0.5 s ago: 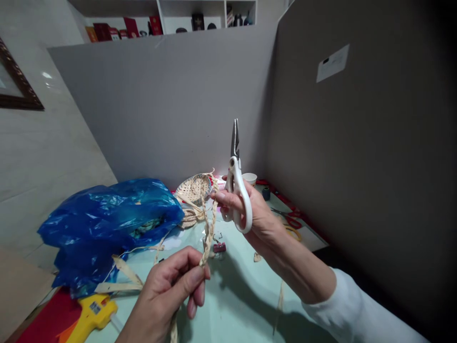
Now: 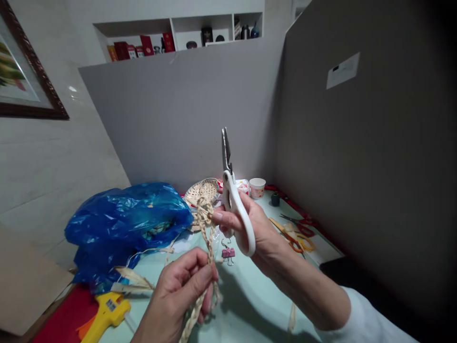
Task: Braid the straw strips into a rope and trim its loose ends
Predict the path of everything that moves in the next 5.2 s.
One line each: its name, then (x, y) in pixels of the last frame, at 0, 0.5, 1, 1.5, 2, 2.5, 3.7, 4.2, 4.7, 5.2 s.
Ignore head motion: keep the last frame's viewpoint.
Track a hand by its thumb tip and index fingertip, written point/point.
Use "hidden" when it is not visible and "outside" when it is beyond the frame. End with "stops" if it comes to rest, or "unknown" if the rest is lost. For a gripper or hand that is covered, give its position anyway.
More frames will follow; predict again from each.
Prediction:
white-handled scissors: (229, 187) (218, 199) (231, 152) (226, 170) (228, 185) (244, 187) (246, 234) (245, 235) (245, 234) (245, 182)
braided straw rope: (210, 250) (213, 245) (217, 227) (221, 231) (214, 232) (233, 234) (214, 223) (214, 230) (212, 224) (223, 219)
left hand: (219, 260)/(215, 281) (224, 275)/(227, 297) (216, 238)/(219, 269) (224, 243)/(231, 256) (232, 238)/(234, 239) (234, 241)/(234, 249) (217, 226)/(218, 233) (218, 226)/(220, 234) (215, 223)/(217, 228) (223, 228)/(230, 239)
right hand: (211, 215)/(221, 193) (210, 230)/(210, 204) (232, 174)/(237, 159) (236, 184)/(235, 176) (239, 201)/(235, 190) (246, 204)/(245, 193) (267, 248)/(248, 222) (269, 249)/(247, 223) (266, 244)/(248, 227) (230, 200)/(237, 191)

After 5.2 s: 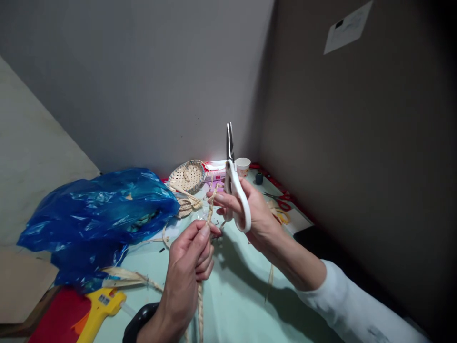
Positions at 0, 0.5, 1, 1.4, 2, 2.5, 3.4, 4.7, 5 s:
white-handled scissors: (231, 173) (241, 161) (263, 151) (261, 153) (260, 151) (259, 151) (265, 146) (242, 222) (239, 223)
braided straw rope: (210, 214) (222, 218) (234, 222) (230, 220) (233, 225) (227, 220) (219, 216) (201, 234) (199, 229)
left hand: (211, 224)/(218, 233) (221, 230)/(230, 236) (235, 241)/(241, 249) (228, 239)/(229, 244) (224, 244)/(224, 244) (223, 236)/(222, 242) (216, 233)/(214, 234) (208, 232)/(202, 220) (208, 228)/(200, 220)
right hand: (216, 196)/(224, 182) (226, 177)/(233, 171) (246, 166)/(255, 161) (245, 168)/(254, 163) (245, 168)/(254, 162) (244, 167)/(252, 161) (251, 164)/(253, 156) (259, 224)/(242, 204) (254, 225)/(240, 206)

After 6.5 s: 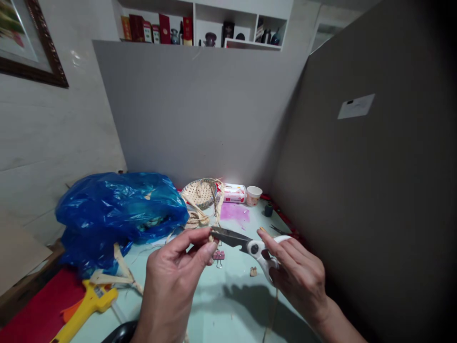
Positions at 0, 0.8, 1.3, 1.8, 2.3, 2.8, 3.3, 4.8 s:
white-handled scissors: (256, 249) (262, 241) (253, 245) (283, 222) (324, 215) (311, 218) (305, 219) (280, 223)
braided straw rope: (212, 238) (217, 228) (215, 237) (242, 245) (257, 270) (266, 282) (265, 278) (237, 259)
left hand: (221, 240)/(215, 228) (221, 238)/(215, 227) (224, 239)/(219, 233) (242, 255)/(237, 255) (252, 274)/(245, 275) (270, 304)/(264, 306) (263, 294)/(253, 323) (246, 264)/(233, 269)
right hand: (272, 254)/(260, 232) (274, 255)/(261, 230) (269, 256)/(256, 234) (269, 237)/(264, 235) (303, 229)/(296, 212) (286, 235)/(288, 219) (279, 238)/(282, 222) (265, 244)/(266, 231)

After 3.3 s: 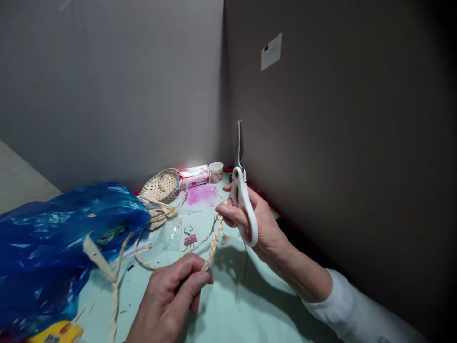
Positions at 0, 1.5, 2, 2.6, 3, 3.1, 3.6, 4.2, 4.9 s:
white-handled scissors: (240, 181) (224, 192) (208, 225) (208, 226) (207, 226) (208, 226) (211, 224) (209, 228) (218, 210)
braided straw rope: (212, 250) (185, 243) (149, 230) (148, 238) (150, 234) (151, 233) (153, 237) (152, 234) (154, 228)
left hand: (210, 266)/(209, 293) (191, 245)/(184, 254) (156, 235)/(153, 234) (159, 232)/(154, 237) (159, 231)/(155, 237) (158, 231)/(155, 237) (159, 234)/(154, 237) (158, 234)/(155, 240) (153, 235)/(156, 234)
right hand: (218, 208)/(224, 191) (212, 218)/(215, 204) (231, 232)/(205, 213) (226, 227)/(206, 211) (226, 227)/(205, 215) (225, 230)/(205, 219) (232, 229)/(207, 213) (225, 229)/(208, 222) (212, 227)/(210, 211)

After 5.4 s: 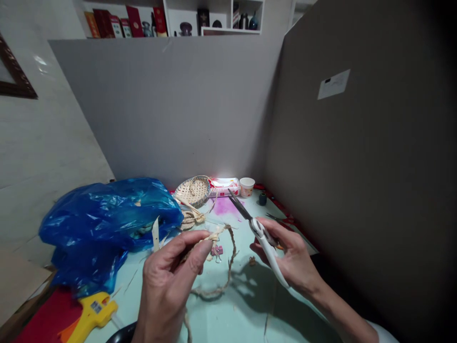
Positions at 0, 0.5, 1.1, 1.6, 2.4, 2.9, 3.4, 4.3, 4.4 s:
white-handled scissors: (258, 230) (255, 233) (253, 237) (248, 245) (252, 247) (252, 249) (273, 214) stops
braided straw rope: (215, 234) (212, 236) (203, 230) (207, 232) (206, 236) (206, 236) (214, 241) (241, 257) (240, 257)
left hand: (209, 241)/(210, 237) (212, 235)/(214, 239) (196, 237)/(200, 232) (199, 240)/(209, 234) (195, 244)/(203, 238) (196, 242)/(206, 240) (212, 242)/(218, 245) (233, 259)/(234, 274) (234, 258)/(232, 278)
right hand: (252, 244)/(251, 227) (253, 247)/(249, 230) (251, 249)/(246, 234) (265, 255)/(246, 233) (269, 253)/(248, 235) (266, 257)/(247, 241) (259, 234)/(258, 219) (259, 247)/(265, 223) (259, 245)/(264, 223)

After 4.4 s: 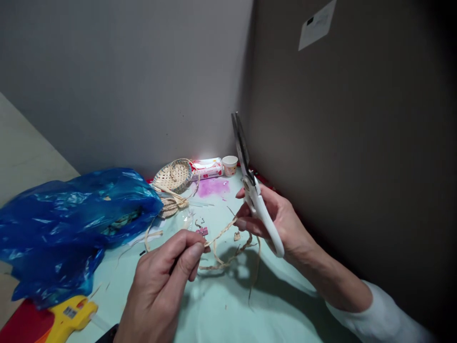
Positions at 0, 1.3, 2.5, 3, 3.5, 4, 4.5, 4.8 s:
white-handled scissors: (251, 187) (244, 190) (227, 220) (236, 204) (237, 207) (229, 221) (226, 227) (224, 227)
braided straw rope: (214, 239) (211, 237) (174, 219) (181, 219) (177, 220) (165, 219) (175, 225) (173, 225)
left hand: (206, 241)/(207, 262) (208, 235)/(207, 239) (182, 225)/(186, 238) (177, 223)/(184, 217) (172, 220)/(181, 223) (171, 225)/(167, 221) (184, 233)/(178, 229) (180, 231)/(182, 234)
right hand: (233, 223)/(241, 199) (232, 218)/(233, 204) (256, 223)/(231, 205) (248, 216)/(235, 205) (250, 215)/(237, 202) (255, 228)/(228, 206) (252, 229)/(225, 210) (248, 229)/(223, 213)

